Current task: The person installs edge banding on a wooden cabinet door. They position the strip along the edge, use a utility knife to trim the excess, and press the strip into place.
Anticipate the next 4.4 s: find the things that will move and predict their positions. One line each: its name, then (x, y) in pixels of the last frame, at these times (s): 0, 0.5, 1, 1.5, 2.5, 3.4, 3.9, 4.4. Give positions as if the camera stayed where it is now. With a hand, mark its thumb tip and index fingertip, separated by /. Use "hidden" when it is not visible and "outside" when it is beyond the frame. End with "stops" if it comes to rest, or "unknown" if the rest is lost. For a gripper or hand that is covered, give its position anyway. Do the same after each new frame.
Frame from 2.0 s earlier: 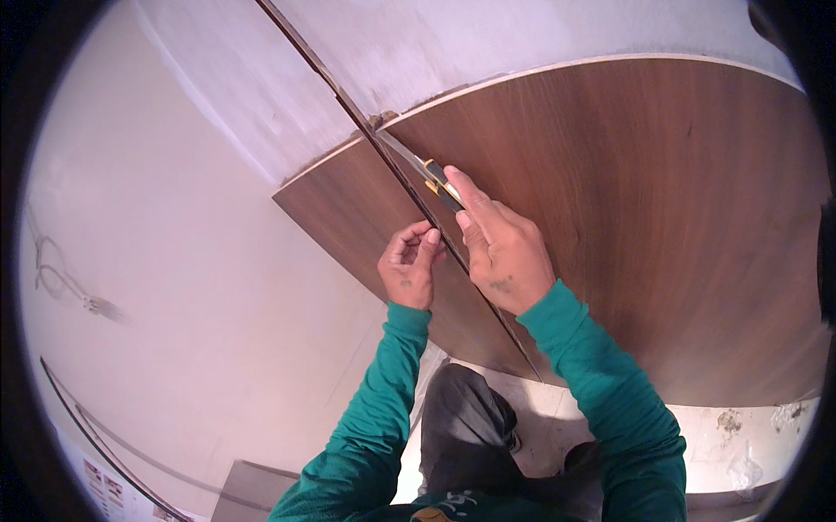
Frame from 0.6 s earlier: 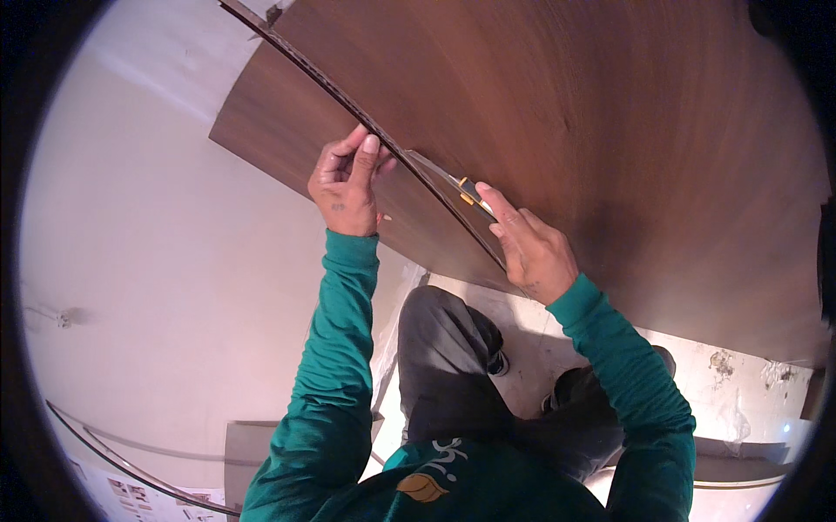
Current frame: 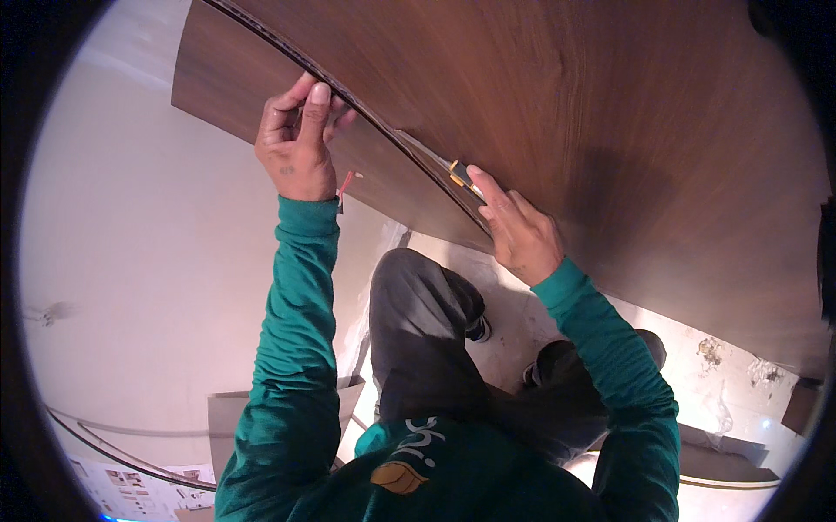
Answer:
yellow and black utility knife: (461, 175) (468, 195) (456, 193) (470, 197) (493, 213) (509, 229) (513, 235) (547, 291)
left hand: (319, 90)/(315, 80) (316, 91)/(309, 81) (361, 142)/(357, 140) (370, 139)/(367, 137) (376, 131)/(371, 128) (390, 133)/(386, 138) (435, 183)/(432, 182) (469, 210)/(465, 208)
right hand: (490, 213)/(478, 171) (486, 226)/(485, 186) (455, 208)/(469, 198) (465, 213)/(484, 206) (489, 227)/(508, 224) (505, 240)/(522, 237) (511, 247)/(527, 242) (544, 294)/(552, 298)

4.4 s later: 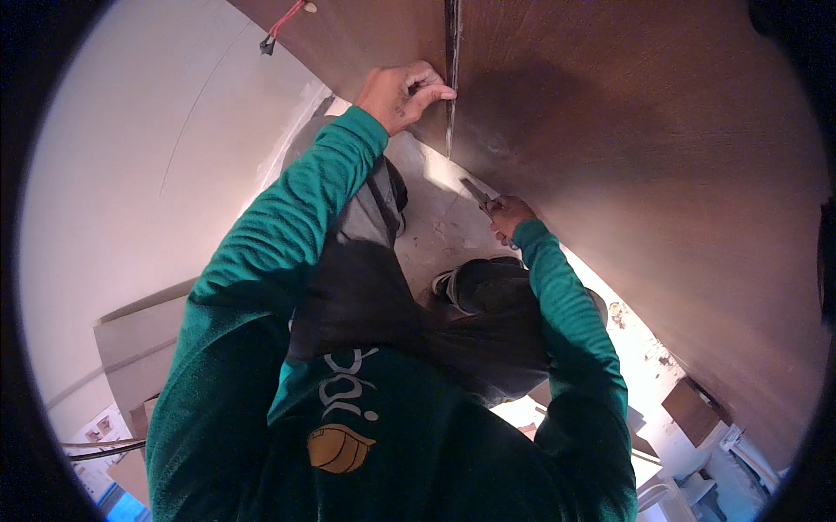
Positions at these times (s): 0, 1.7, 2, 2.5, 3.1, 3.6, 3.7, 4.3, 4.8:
yellow and black utility knife: (486, 204) (466, 171) (466, 171) (464, 172) (463, 170) (466, 173) (465, 172) (469, 171) (472, 168)
right hand: (482, 207)/(488, 213) (475, 171)/(474, 173) (470, 171)/(471, 171) (469, 173)/(471, 176) (465, 173)/(471, 176) (470, 175)/(476, 178) (472, 176)/(478, 179) (475, 174)/(481, 176) (481, 172)/(487, 175)

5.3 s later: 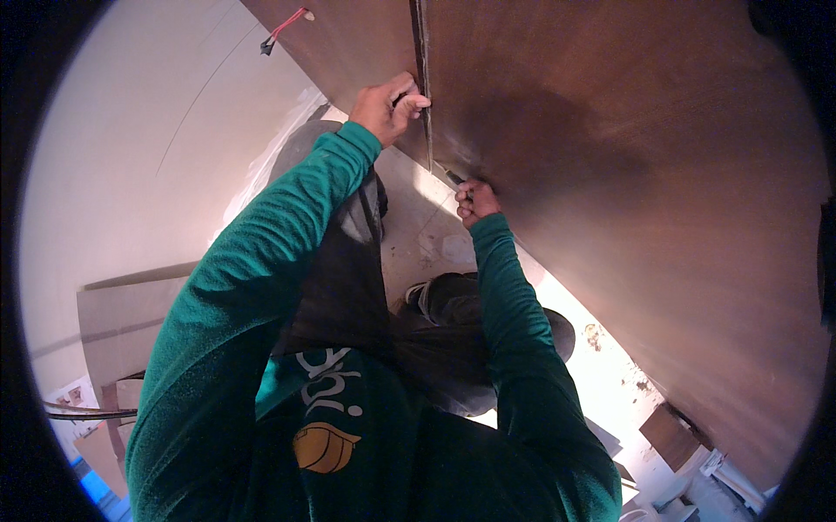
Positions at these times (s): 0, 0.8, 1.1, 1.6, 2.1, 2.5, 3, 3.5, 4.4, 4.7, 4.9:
yellow and black utility knife: (455, 177) (460, 174) (460, 165) (463, 164) (469, 156) (474, 147) (479, 136) (488, 122) hidden hidden hidden
left hand: (423, 95)/(412, 103) (419, 100)/(415, 104) (414, 97)/(410, 100) (415, 97)/(411, 100) (414, 97)/(409, 99) (415, 96)/(410, 98) (414, 97)/(411, 97) (409, 96)/(410, 95) (410, 82)/(408, 74) (413, 23)/(412, 14) (414, 13)/(407, 4)
right hand: (462, 184)/(464, 185) (469, 179)/(470, 181) (476, 173)/(475, 175) (478, 171)/(480, 174) (489, 164)/(493, 168) (495, 157)/(498, 160) (505, 148)/(508, 153) (518, 139)/(519, 142) unknown

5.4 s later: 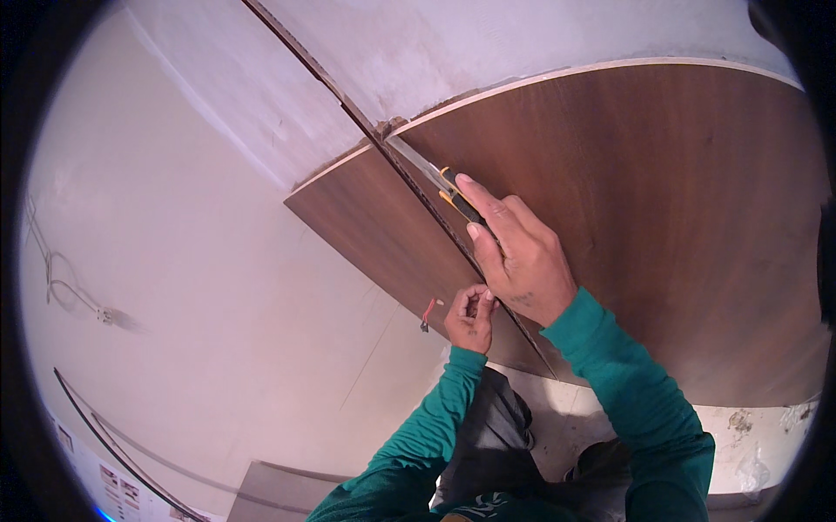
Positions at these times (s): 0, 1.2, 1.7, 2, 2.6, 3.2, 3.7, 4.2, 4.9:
yellow and black utility knife: (457, 197) (477, 217) (502, 253) (513, 271) (523, 288) (532, 305) (484, 204) (450, 192) (451, 185)
right hand: (482, 229)/(470, 177) (502, 258)/(482, 202) (526, 293)/(510, 243) (538, 309)/(520, 262) (547, 325)/(530, 281) (558, 334)/(539, 297) (494, 227)/(486, 180) (469, 216)/(449, 163) (470, 226)/(440, 167)

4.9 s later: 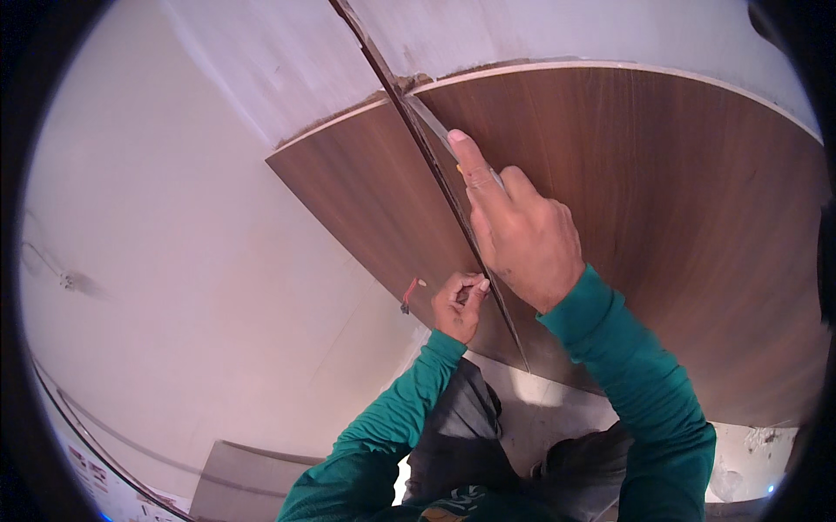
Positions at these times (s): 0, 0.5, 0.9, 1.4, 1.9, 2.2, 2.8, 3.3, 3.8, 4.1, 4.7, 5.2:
yellow and black utility knife: (470, 162) (499, 192) (510, 224) (521, 255) (528, 282) (530, 284) (560, 336) (554, 380) (474, 343) (425, 246) (410, 178) (414, 170)
left hand: (484, 285)/(483, 282) (483, 284)/(483, 283) (483, 283)/(481, 282) (482, 282)/(479, 281) (481, 282)/(479, 281) (482, 281)/(480, 280) (488, 283)/(490, 281) (541, 410)/(548, 389) (466, 356)/(487, 353) (415, 263)/(429, 256) (403, 186)/(419, 184) (410, 179)/(420, 175)
right hand: (482, 211)/(464, 139) (502, 245)/(482, 169) (511, 277)/(499, 210) (529, 288)/(512, 244) (540, 313)/(519, 273) (542, 318)/(521, 275) (566, 358)/(565, 323) (539, 411)/(562, 380) (494, 392)/(465, 349) (528, 137)/(494, 93) (535, 49)/(515, 22) (482, 83)/(442, 52)

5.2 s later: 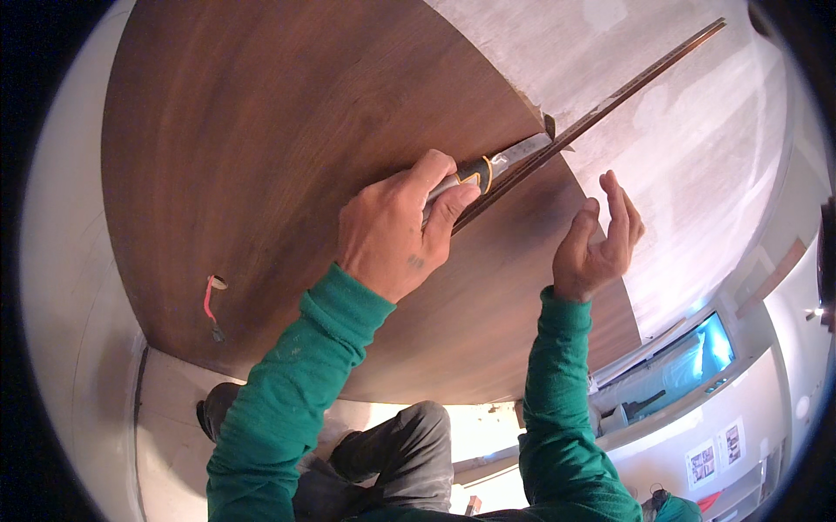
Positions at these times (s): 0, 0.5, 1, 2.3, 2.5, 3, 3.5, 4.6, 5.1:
yellow and black utility knife: (470, 177) (469, 173) (454, 184) (428, 222) (421, 231) (409, 251) (383, 276) (453, 421) (383, 400)
left hand: (473, 188)/(447, 177) (443, 201)/(440, 168) (432, 210)/(424, 171) (399, 259)/(407, 219) (394, 270)/(399, 231) (383, 289)/(387, 248) (361, 305)/(361, 275) (544, 166)/(540, 121) unknown
right hand: (591, 203)/(601, 175) (469, 218)/(451, 181) (468, 213)/(458, 181) (438, 243)/(426, 218) (430, 250)/(416, 228) (416, 267)/(401, 247) (383, 291)/(372, 277) (443, 419)/(443, 418) (377, 419)/(388, 400)

